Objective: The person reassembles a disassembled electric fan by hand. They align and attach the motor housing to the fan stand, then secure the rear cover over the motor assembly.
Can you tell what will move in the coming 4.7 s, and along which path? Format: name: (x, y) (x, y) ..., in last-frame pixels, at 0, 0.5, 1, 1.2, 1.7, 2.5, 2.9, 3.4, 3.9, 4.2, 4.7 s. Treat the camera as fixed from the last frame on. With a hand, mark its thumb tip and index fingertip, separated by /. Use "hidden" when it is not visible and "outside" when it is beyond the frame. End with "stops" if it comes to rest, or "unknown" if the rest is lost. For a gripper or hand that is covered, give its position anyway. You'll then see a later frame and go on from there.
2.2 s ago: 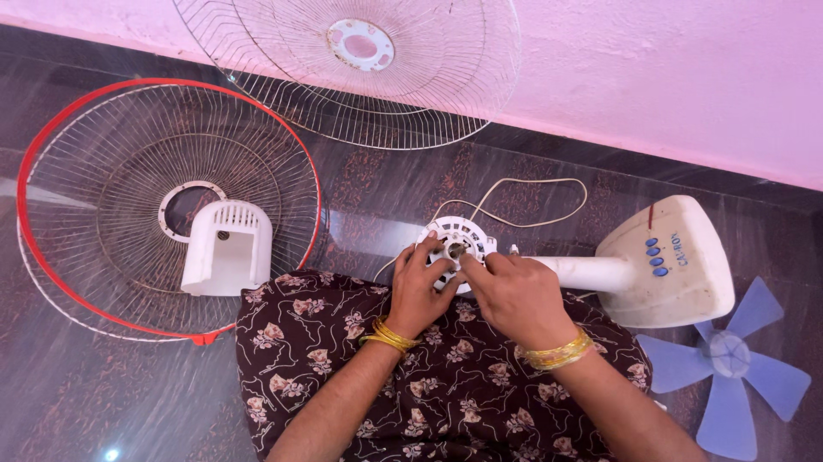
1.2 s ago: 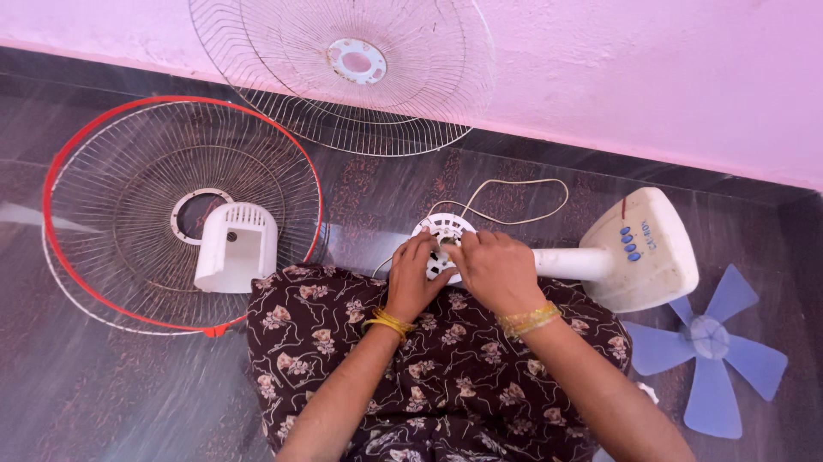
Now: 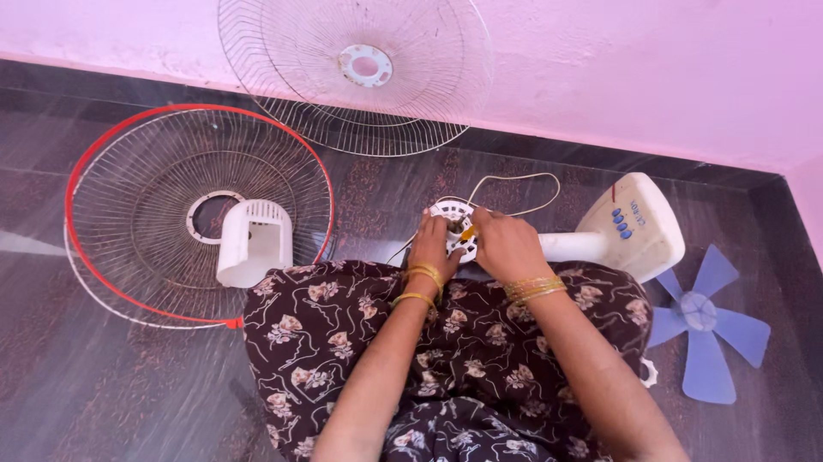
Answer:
left hand: (462, 251)/(449, 228) (465, 255)/(449, 229) (455, 249)/(454, 237) (455, 248)/(453, 241) stops
right hand: (482, 232)/(482, 224) (457, 222)/(486, 231) (453, 221)/(478, 230) (461, 221)/(481, 223) (487, 238)/(471, 220) (471, 228)/(470, 215) (463, 232)/(484, 236) (483, 240)/(473, 219) (472, 239)/(468, 214) (475, 234)/(482, 231) (477, 239)/(471, 212)

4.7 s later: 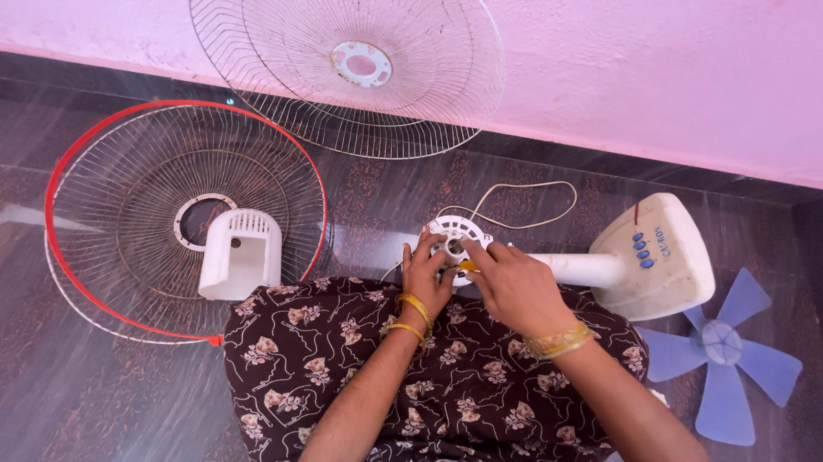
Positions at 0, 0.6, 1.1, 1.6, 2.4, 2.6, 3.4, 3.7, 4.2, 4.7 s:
right hand: (475, 276)/(470, 245) (458, 255)/(481, 259) (484, 281)/(470, 259) (461, 260)/(482, 257) (455, 267)/(475, 253) (483, 282)/(456, 252) (482, 282)/(463, 255) (465, 258)/(486, 262) (480, 265)/(481, 256) (463, 267)/(476, 245)

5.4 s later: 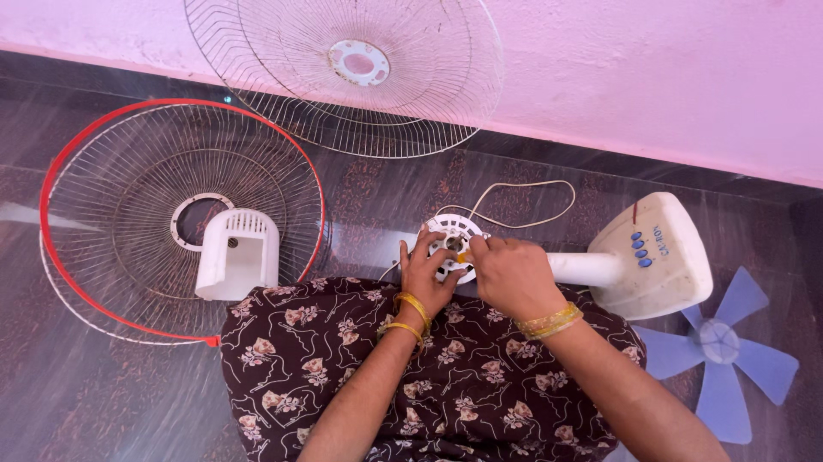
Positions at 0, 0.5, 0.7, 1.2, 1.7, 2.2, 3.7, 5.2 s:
right hand: (478, 258)/(485, 258) (463, 264)/(468, 243) (488, 281)/(469, 255) (476, 255)/(489, 256) (480, 277)/(468, 255) (480, 265)/(494, 270) (486, 265)/(483, 255) (481, 272)/(468, 258)

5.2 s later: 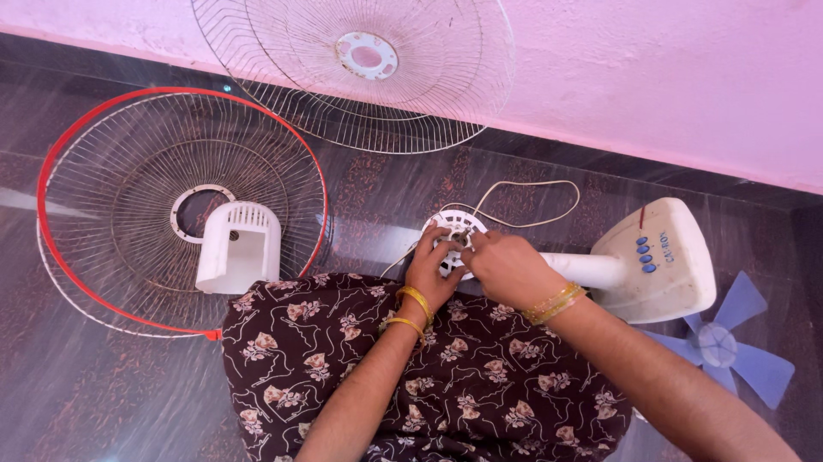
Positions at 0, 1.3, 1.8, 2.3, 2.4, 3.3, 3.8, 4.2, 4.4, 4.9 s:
yellow screwdriver: (469, 252) hidden hidden hidden hidden hidden (469, 254) (486, 262) (479, 261) (474, 264)
right hand: (485, 273)/(473, 258) (473, 271)/(466, 258) (470, 259)/(480, 249) (474, 273)/(465, 257) (474, 267)/(459, 250) (477, 269)/(461, 249) (469, 253)/(469, 235) (496, 258)/(494, 250) (490, 266)/(488, 255) (480, 263)/(482, 253)

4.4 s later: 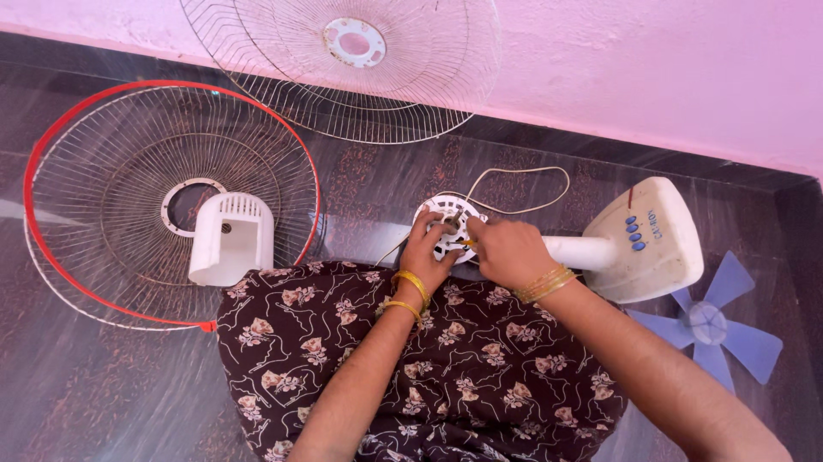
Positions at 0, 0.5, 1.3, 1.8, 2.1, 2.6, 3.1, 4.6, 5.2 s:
yellow screwdriver: (471, 243) (466, 246) (483, 244) (519, 224) (540, 208) (549, 215) (545, 223) (502, 226) (502, 221)
left hand: (461, 253)/(451, 234) (460, 253)/(451, 232) (460, 253)/(449, 232) (458, 255)/(420, 206) (459, 255)/(413, 206) (458, 260)/(412, 210) (455, 262)/(415, 215) (433, 241)/(422, 222) (430, 233)/(414, 219)
right hand: (482, 247)/(480, 236) (472, 244)/(473, 234) (490, 242)/(489, 245) (533, 235)/(520, 221) (545, 221)/(539, 202) (549, 225)/(540, 211) (543, 238)/(538, 225) (497, 260)/(501, 223) (498, 259)/(501, 230)

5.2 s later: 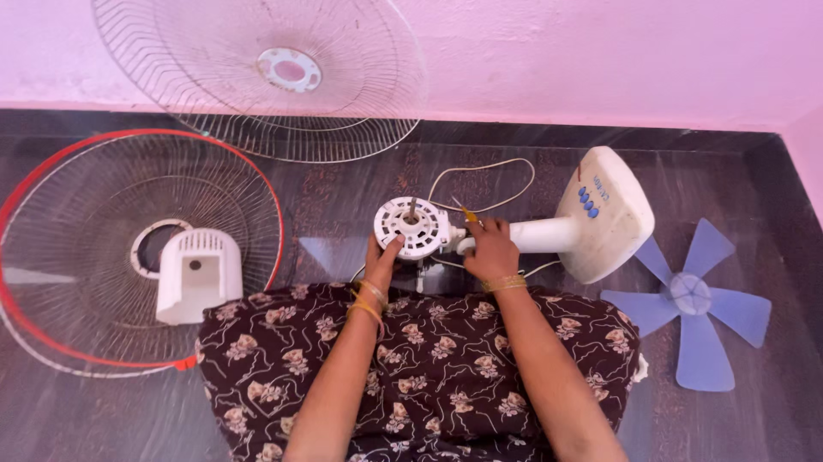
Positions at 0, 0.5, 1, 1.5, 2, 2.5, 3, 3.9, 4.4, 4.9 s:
white fan stand with motor: (517, 236) (528, 237) (525, 231) (503, 209) (499, 177) (474, 181) (453, 174) (469, 176) stops
yellow screwdriver: (469, 216) (493, 210) (479, 209) (473, 180) (473, 185) (473, 189) (473, 193) hidden hidden (479, 219)
left hand: (400, 237)/(387, 227) (431, 274)/(400, 222) (423, 259)/(393, 219) (415, 221)/(380, 154) (487, 197)/(497, 111) (527, 174)/(487, 95) (418, 101)/(453, 91) (473, 166)/(442, 101) (432, 202)/(429, 185) (443, 206)/(441, 180)
right hand: (471, 252)/(470, 224) (493, 260)/(495, 218) (488, 255)/(483, 220) (457, 231)/(468, 187) (444, 208)/(459, 175) (431, 229)/(433, 180) (407, 225)/(466, 193) (446, 229)/(460, 177) (454, 229)/(468, 182) (453, 231)/(465, 192)

